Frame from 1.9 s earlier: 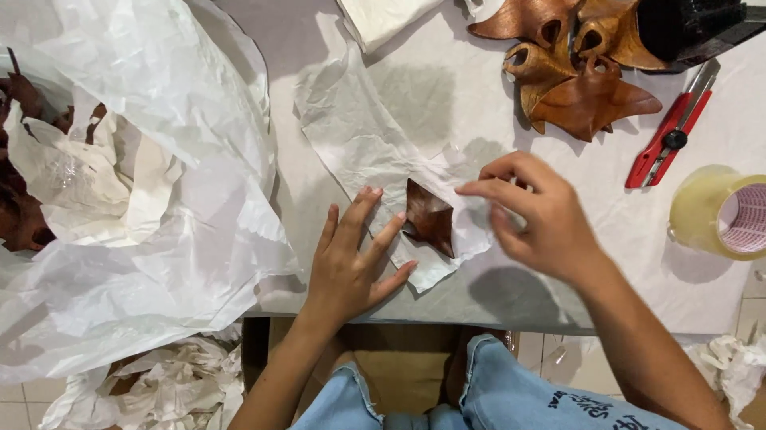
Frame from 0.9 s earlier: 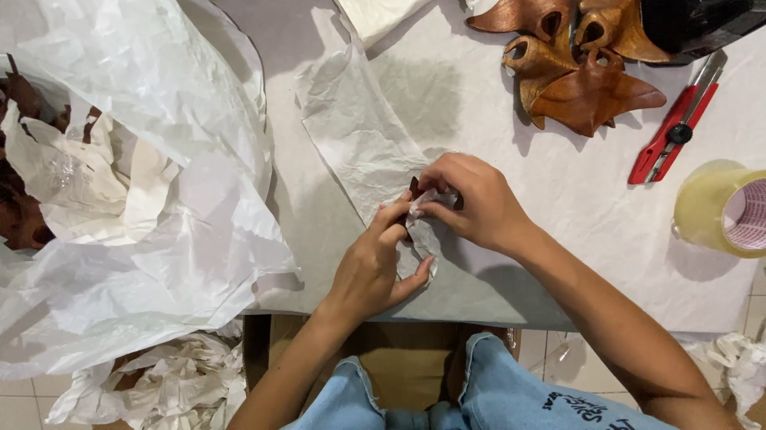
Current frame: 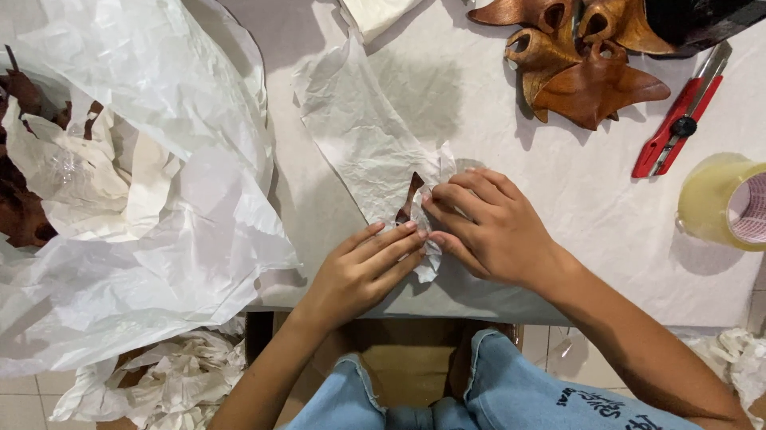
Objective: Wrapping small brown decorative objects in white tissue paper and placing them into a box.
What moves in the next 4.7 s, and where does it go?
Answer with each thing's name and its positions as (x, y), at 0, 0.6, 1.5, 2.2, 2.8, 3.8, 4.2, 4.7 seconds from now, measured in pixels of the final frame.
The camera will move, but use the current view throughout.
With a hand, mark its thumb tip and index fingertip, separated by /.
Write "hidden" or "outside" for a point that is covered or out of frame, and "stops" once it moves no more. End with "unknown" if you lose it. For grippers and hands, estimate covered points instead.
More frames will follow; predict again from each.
small brown wooden manta ray figurine: (410, 201) (415, 180) hidden hidden hidden hidden hidden hidden
long white tissue paper sheet: (377, 158) (378, 149) (374, 149) (366, 150) (364, 141) (379, 157) (377, 164) (385, 168)
left hand: (413, 264)/(425, 251) (430, 227)/(435, 220) (420, 230)/(417, 210) (390, 222)/(382, 183) (371, 192)/(365, 157) (358, 185)/(356, 163) (356, 186)/(358, 164) (363, 187)/(358, 166)
right hand: (430, 230)/(430, 208) (448, 210)/(434, 188) (441, 236)/(411, 217) (408, 236)/(395, 210) (397, 206)/(388, 199) (412, 163)/(401, 168) (407, 168)/(403, 172) (398, 169)/(430, 120)

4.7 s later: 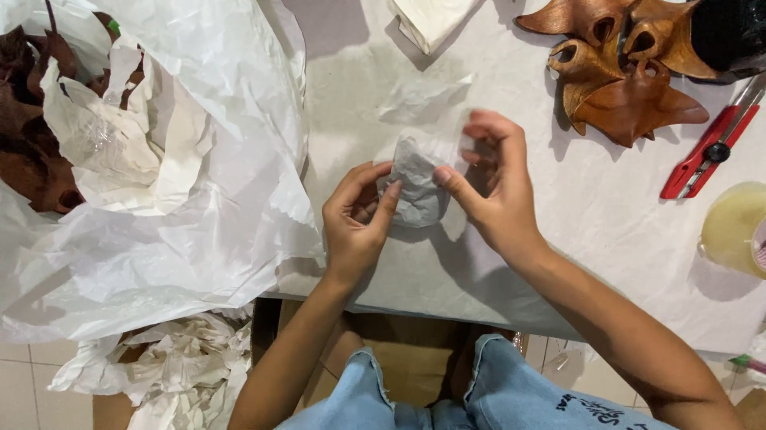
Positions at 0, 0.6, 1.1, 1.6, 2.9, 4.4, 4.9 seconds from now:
long white tissue paper sheet: (421, 165) (427, 173) (409, 187) (402, 179) (414, 201) (415, 194) (416, 195)
left hand: (397, 182)/(393, 161) (411, 184)/(405, 154) (408, 185)/(398, 155) (378, 167)/(405, 143) (427, 233)/(418, 233) (402, 218)/(415, 209) (398, 218)/(412, 212)
right hand: (436, 167)/(473, 120) (432, 169)/(419, 184) (442, 187)/(417, 148) (414, 224)/(401, 178) (446, 210)/(457, 214) (449, 223)/(451, 194) (446, 225)/(446, 203)

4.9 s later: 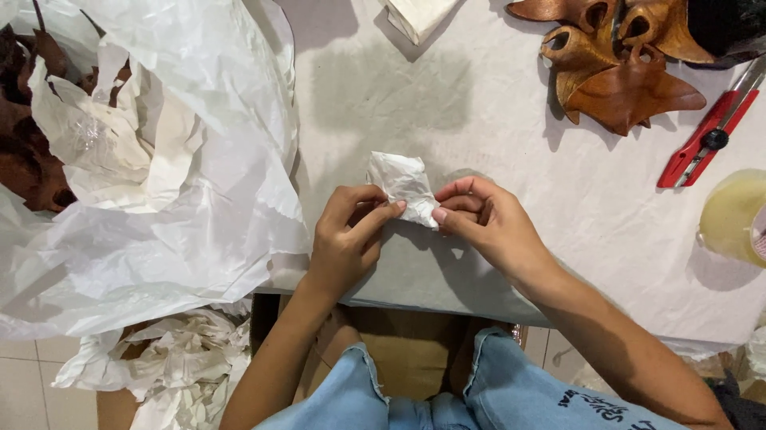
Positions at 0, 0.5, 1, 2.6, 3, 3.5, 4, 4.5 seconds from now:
long white tissue paper sheet: (405, 189) (402, 184) (409, 170) (445, 107) (443, 99) (438, 110) stops
left hand: (387, 211)/(401, 205) (399, 222)/(409, 205) (421, 221)/(412, 188) (427, 154)/(435, 111) (430, 152)/(439, 110) (421, 161)/(431, 118) (423, 160)/(432, 117) (428, 154)/(434, 108)
right hand: (436, 218)/(436, 196) (429, 225)/(426, 216) (430, 214)/(425, 206) outside outside outside outside outside

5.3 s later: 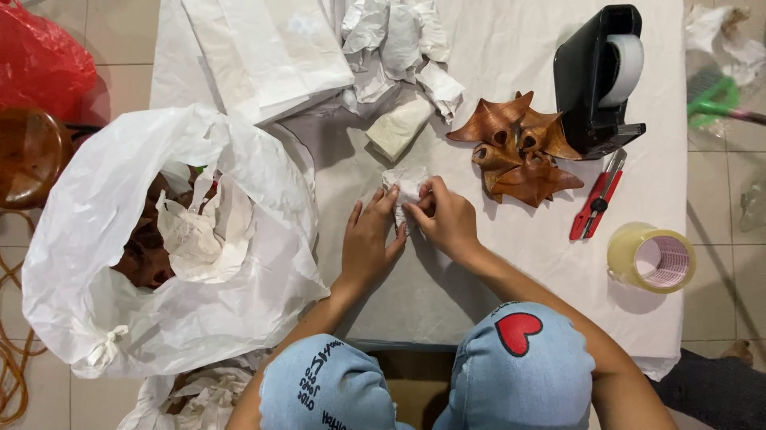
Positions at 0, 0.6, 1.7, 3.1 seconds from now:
long white tissue paper sheet: (406, 193) (410, 197) (406, 199) (417, 129)
left hand: (405, 227)/(397, 192) (403, 226)/(401, 195) (407, 228)/(397, 196) (384, 224)/(370, 193)
right hand: (408, 207)/(424, 197) (419, 217)/(435, 204) (416, 219)/(409, 200) (435, 131)/(443, 127)

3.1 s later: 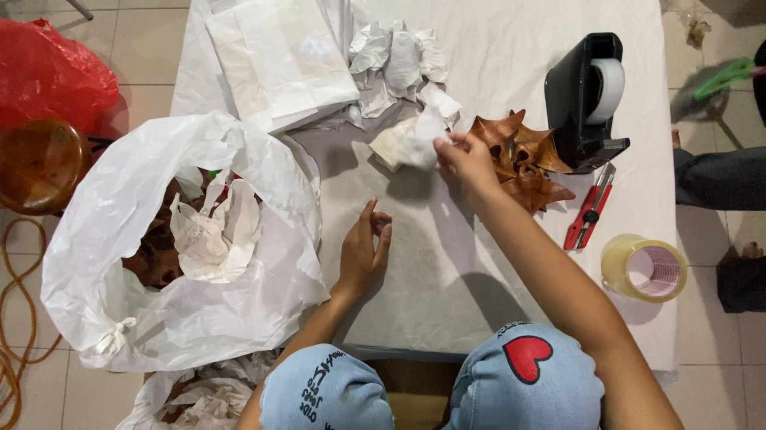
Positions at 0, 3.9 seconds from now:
left hand: (387, 228)/(375, 199) outside

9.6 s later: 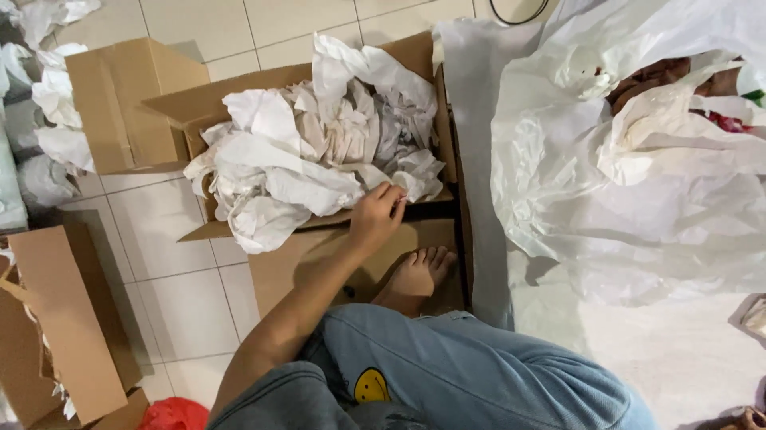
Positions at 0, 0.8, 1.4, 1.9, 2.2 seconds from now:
crumpled off-white tissue paper piece: (409, 179) (421, 177) (684, 354) (745, 413) outside
left hand: (404, 197)/(402, 195) (403, 166)/(399, 143) (680, 324)/(678, 300) outside/(745, 319) (711, 355)/(714, 340)

